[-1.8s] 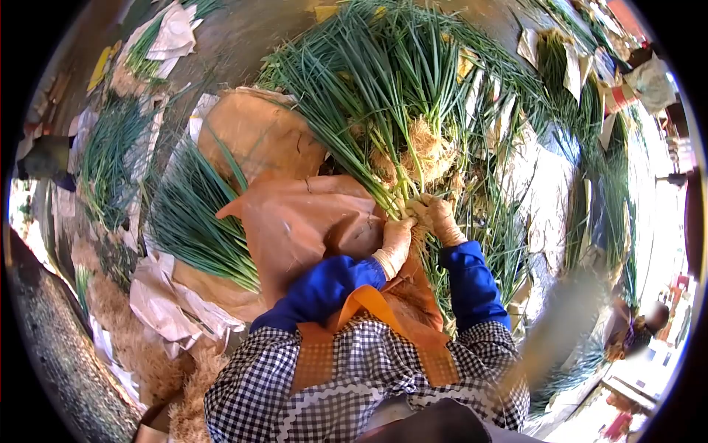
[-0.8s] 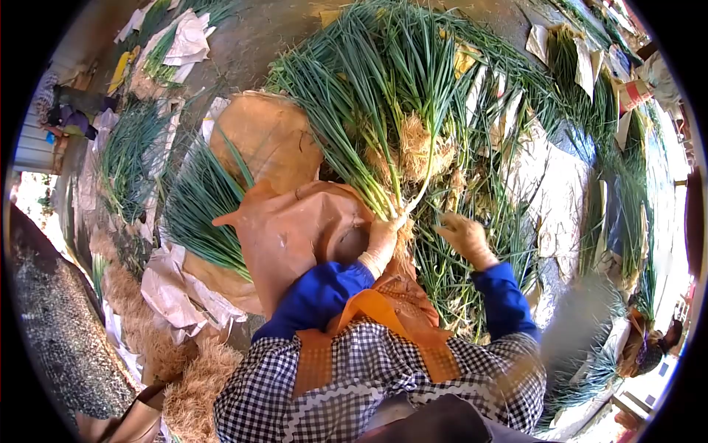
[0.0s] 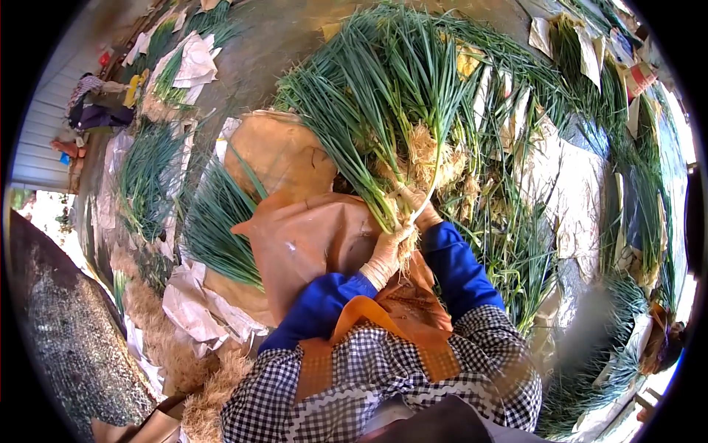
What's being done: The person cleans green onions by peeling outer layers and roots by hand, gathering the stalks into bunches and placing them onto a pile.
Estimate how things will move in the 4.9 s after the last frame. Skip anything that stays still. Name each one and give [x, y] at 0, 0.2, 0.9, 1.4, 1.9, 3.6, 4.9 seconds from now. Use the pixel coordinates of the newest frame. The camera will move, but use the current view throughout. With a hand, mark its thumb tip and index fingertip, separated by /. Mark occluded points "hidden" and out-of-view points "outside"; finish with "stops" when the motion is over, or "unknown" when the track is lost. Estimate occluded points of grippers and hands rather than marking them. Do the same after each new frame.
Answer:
large bunch of green onions: [371, 172] [369, 174] [366, 178] [367, 171] [365, 169] [349, 152] [383, 164]
left hand: [409, 227]/[411, 223] [404, 226]/[406, 221] [407, 223]/[404, 219] [389, 225]/[399, 226] [402, 224]/[402, 215] [380, 197]/[382, 185] [414, 215]/[416, 206]
right hand: [401, 185]/[390, 195] [414, 192]/[406, 198] [403, 218]/[408, 218] [399, 188]/[385, 195] [443, 249]/[451, 248] [448, 142]/[447, 143] [490, 231]/[487, 239]

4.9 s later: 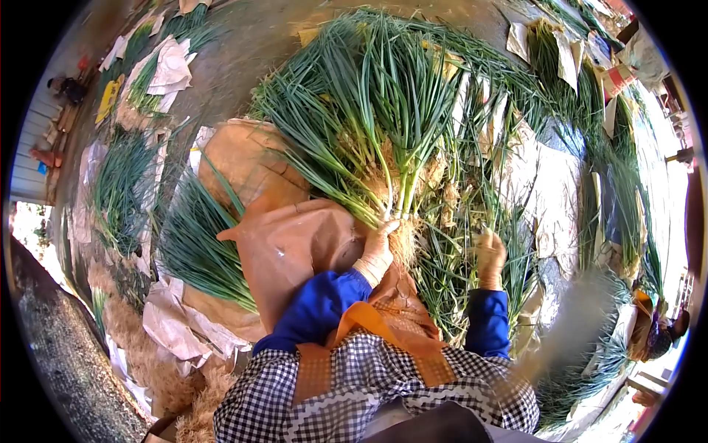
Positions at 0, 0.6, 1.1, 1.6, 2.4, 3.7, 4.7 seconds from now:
left hand: [398, 222]/[398, 213] [393, 225]/[397, 219] [395, 223]/[395, 217] [392, 222]/[390, 214] [389, 220]/[394, 214] [385, 228]/[395, 220] [396, 243]/[403, 222]
right hand: [472, 234]/[469, 242] [397, 195]/[385, 199] [437, 221]/[443, 228] [418, 245]/[417, 253] [423, 241]/[425, 229] [438, 206]/[449, 202] [520, 229]/[503, 223]

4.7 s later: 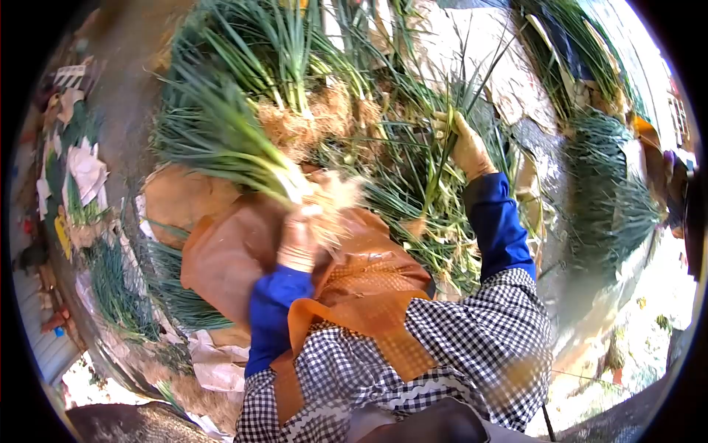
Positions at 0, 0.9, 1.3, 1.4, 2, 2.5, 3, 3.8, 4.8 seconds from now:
large bunch of green onions: [246, 155] [262, 161] [261, 161] [260, 160] [224, 163] [208, 174] [194, 181] [252, 177] [245, 175]
left hand: [315, 210]/[316, 181] [340, 202]/[341, 190] [325, 210]/[334, 195] [322, 211]/[331, 196] [291, 208]/[293, 192] [264, 194]/[262, 173] [254, 204]/[257, 181] [323, 200]/[322, 191] [314, 205]/[311, 182]
right hand: [458, 114]/[436, 115] [409, 201]/[419, 198] [324, 153]/[315, 166] [317, 157]/[320, 166] [396, 185]/[403, 194] [281, 114]/[297, 106] [276, 76]/[271, 66] [312, 174]/[328, 174] [305, 164]/[309, 162]

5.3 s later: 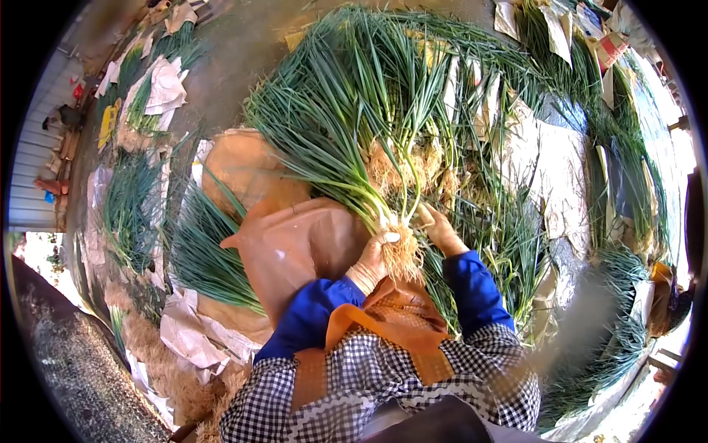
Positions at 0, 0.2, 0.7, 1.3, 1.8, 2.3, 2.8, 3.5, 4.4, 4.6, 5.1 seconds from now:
large bunch of green onions: [352, 177] [349, 166] [329, 162] [355, 179] [365, 172] [358, 177] [358, 172] [357, 177] [359, 172] [357, 175] [351, 175]
left hand: [395, 236]/[404, 226] [378, 240]/[390, 221] [375, 218]/[382, 203] [403, 234]/[405, 223] [398, 229]/[402, 214] [397, 234]/[409, 219] [389, 226]/[395, 213] [392, 228]/[395, 215] [391, 228]/[400, 212] [390, 229]/[397, 213] [383, 226]/[395, 211]
right hand: [419, 216]/[420, 206] [395, 180]/[393, 173] [422, 156]/[415, 162] [447, 181]/[421, 185] [454, 221]/[462, 220] [413, 172]/[407, 173] [457, 246]/[463, 250] [409, 203]/[404, 206] [423, 235]/[420, 229] [399, 178]/[394, 173] [455, 254]/[458, 255]

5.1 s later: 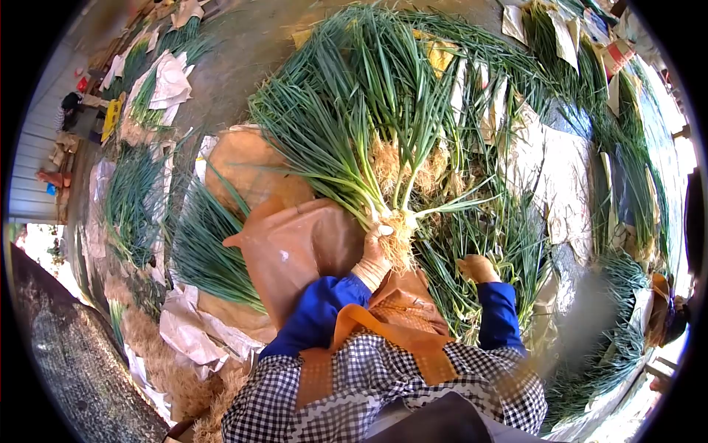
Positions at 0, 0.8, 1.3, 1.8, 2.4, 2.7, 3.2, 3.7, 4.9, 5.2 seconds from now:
large bunch of green onions: [356, 175] [353, 171] [360, 180] [360, 178] [367, 177] [358, 180] [390, 152] [374, 78] [284, 198] [297, 185]
left hand: [388, 227]/[400, 212] [380, 223]/[391, 211] [389, 228]/[392, 215] [398, 229]/[403, 214] [406, 231]/[408, 219] [405, 229]/[408, 229] [411, 147]/[436, 141] outside [183, 263]/[195, 248] [202, 275]/[207, 234]
right hand: [458, 257]/[461, 258] [434, 223]/[427, 237] [405, 228]/[408, 228] [423, 224]/[428, 211] [451, 241]/[450, 229] [399, 224]/[398, 218] [413, 202]/[415, 186] [425, 205]/[424, 195] [458, 244]/[457, 237] [375, 199]/[358, 186]

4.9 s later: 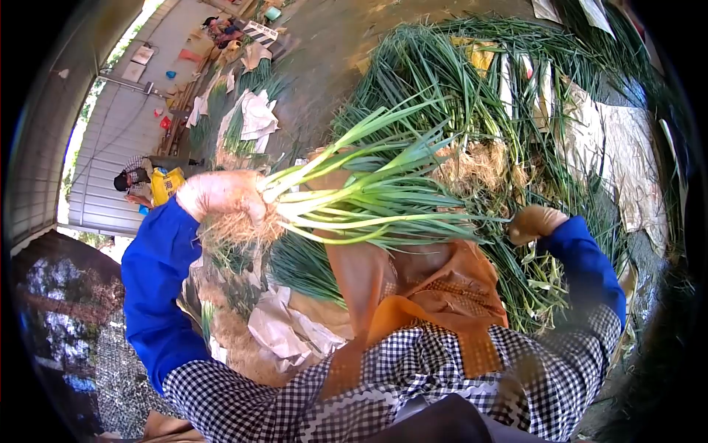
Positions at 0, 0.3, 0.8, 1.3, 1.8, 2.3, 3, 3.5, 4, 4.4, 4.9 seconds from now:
large bunch of green onions: [348, 194] [356, 181] [293, 134] [243, 206] [311, 285] [322, 270] hidden hidden hidden hidden hidden
small bunch of green onions: hidden hidden hidden hidden hidden hidden [460, 91] [452, 151] [466, 160] [463, 180] [464, 176]
left hand: [258, 219]/[269, 214] [264, 212]/[272, 195] [209, 157]/[207, 145] [198, 262]/[198, 260] [342, 304]/[344, 298] [371, 283]/[372, 280] [320, 208]/[319, 199] [462, 214]/[464, 211] [477, 230]/[475, 228] [475, 225]/[475, 227] [474, 221]/[470, 222]
right hand: [515, 231]/[515, 226] [407, 182]/[392, 173] [316, 184]/[301, 172] [484, 163]/[486, 155] [499, 204]/[502, 198] [489, 220]/[491, 216] [465, 126]/[470, 120] [525, 213]/[528, 208] [479, 191]/[487, 197] [566, 224]/[562, 231] [487, 205]/[495, 203]

